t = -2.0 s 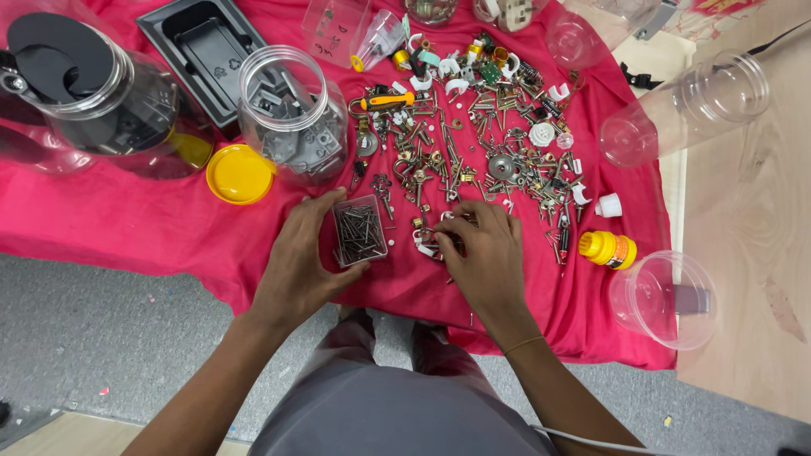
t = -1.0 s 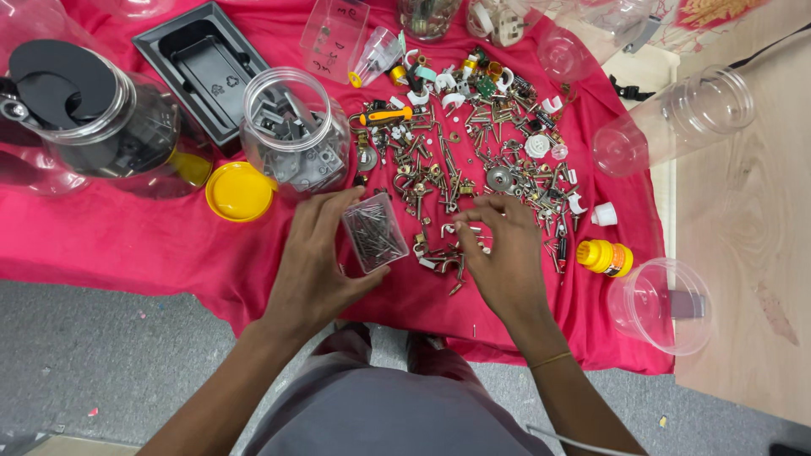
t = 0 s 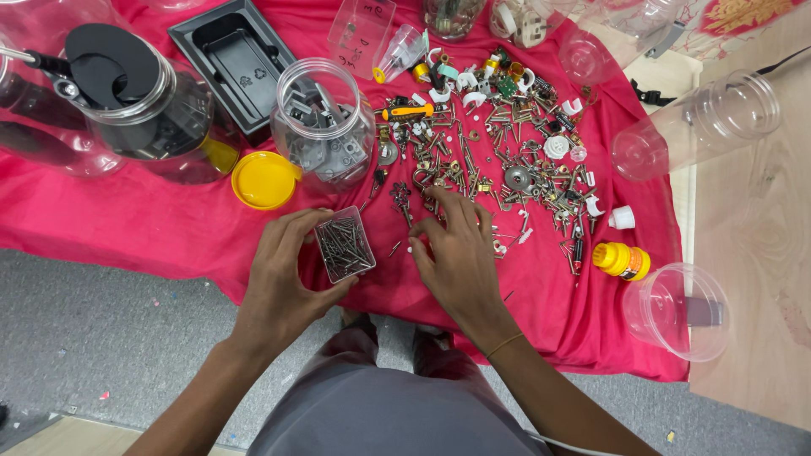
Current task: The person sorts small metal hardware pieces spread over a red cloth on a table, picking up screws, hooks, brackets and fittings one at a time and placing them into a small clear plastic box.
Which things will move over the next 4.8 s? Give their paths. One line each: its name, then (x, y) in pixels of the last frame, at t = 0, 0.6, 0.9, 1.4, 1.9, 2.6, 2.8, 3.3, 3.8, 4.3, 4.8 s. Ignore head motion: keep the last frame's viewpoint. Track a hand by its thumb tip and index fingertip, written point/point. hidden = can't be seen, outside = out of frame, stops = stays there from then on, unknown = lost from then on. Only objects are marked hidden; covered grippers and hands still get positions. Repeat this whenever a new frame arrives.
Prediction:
small clear plastic box of nails: (343, 244) (342, 241) (358, 248) (374, 259) (401, 270) (366, 292) (357, 291) (318, 247) (294, 244) (280, 248) (278, 252)
left hand: (352, 282)/(328, 212) (351, 280)/(326, 214) (367, 288)/(344, 221) (394, 292)/(349, 225) (425, 300)/(375, 237) (394, 316)/(322, 271) (385, 313)/(311, 273) (345, 268)/(273, 228) (320, 271)/(258, 228) (311, 274)/(246, 232) (307, 280)/(248, 235)
right hand: (410, 245)/(415, 237) (410, 250)/(415, 243) (419, 222)/(424, 214) (418, 233)/(419, 225) (414, 228)/(420, 225) (438, 239)/(430, 228) (395, 213)/(380, 203) (368, 220)/(364, 211) (398, 198)/(392, 195) (460, 185)/(454, 178) (462, 190)/(460, 181)

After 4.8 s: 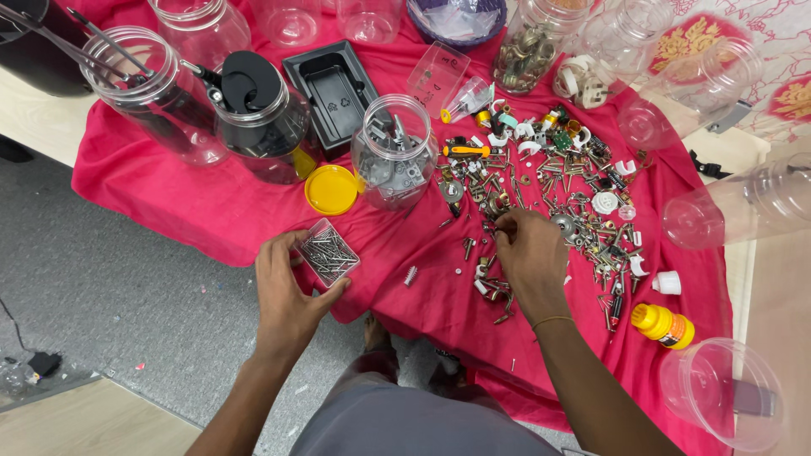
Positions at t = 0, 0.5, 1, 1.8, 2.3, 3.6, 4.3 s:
small clear plastic box of nails: (327, 253) (370, 236) (364, 241) (364, 242) (379, 244) (459, 254) (367, 252)
left hand: (345, 283)/(306, 234) (383, 265)/(352, 208) (378, 272)/(344, 218) (378, 270)/(339, 216) (391, 274)/(358, 218) (454, 287)/(466, 214) (366, 286)/(364, 218)
right hand: (500, 229)/(500, 221) (410, 223)/(434, 187) (419, 223)/(438, 194) (430, 219)/(438, 200) (461, 210)/(471, 206) (483, 255)/(486, 242) (463, 247)/(465, 238)

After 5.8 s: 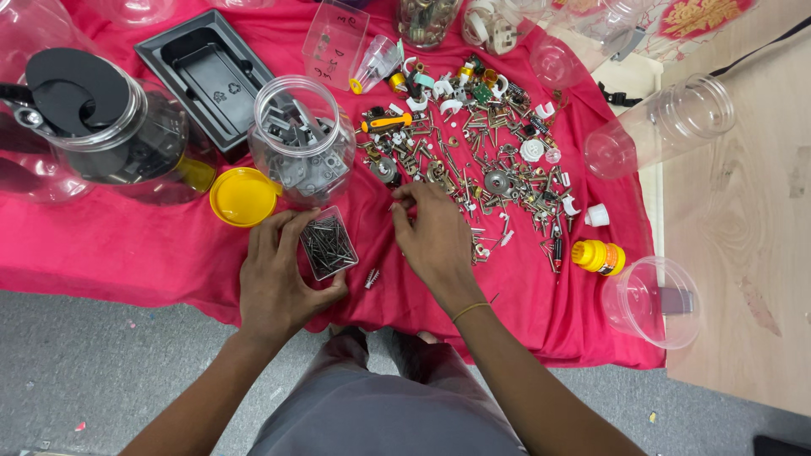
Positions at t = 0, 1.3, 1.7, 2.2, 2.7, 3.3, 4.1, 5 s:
left hand: (340, 276)/(311, 213) (341, 274)/(310, 211) (341, 274)/(310, 214) (342, 274)/(313, 211) (338, 275)/(309, 214) (344, 272)/(306, 210) (345, 270)/(305, 211) (360, 267)/(326, 209)
right hand: (395, 207)/(400, 198) (354, 225)/(359, 214) (443, 202)/(448, 198) (364, 237)/(366, 229) (467, 205)/(469, 197) (449, 204)/(450, 198) (421, 200)/(425, 192) (448, 208)/(441, 196)

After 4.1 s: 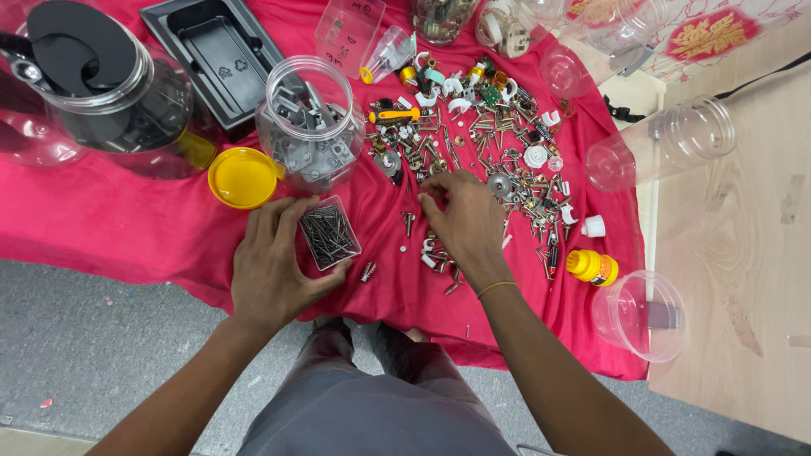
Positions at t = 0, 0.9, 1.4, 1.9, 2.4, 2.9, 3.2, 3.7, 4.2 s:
small clear plastic box of nails: (328, 234) (343, 234) (345, 231) (360, 236) (375, 232) (375, 227) (381, 229) stops
left hand: (344, 264)/(309, 201) (359, 261)/(329, 200) (365, 261)/(331, 199) (377, 263)/(349, 204) (392, 256)/(362, 197) (395, 248)/(358, 197) (400, 251)/(361, 197) stops
right hand: (425, 199)/(429, 191) (451, 209)/(445, 197) (447, 192)/(446, 184) (465, 183)/(457, 172) (492, 207)/(488, 198) (567, 179)/(564, 170) (533, 161)/(532, 161) (498, 214)/(500, 196) (571, 182)/(572, 166)

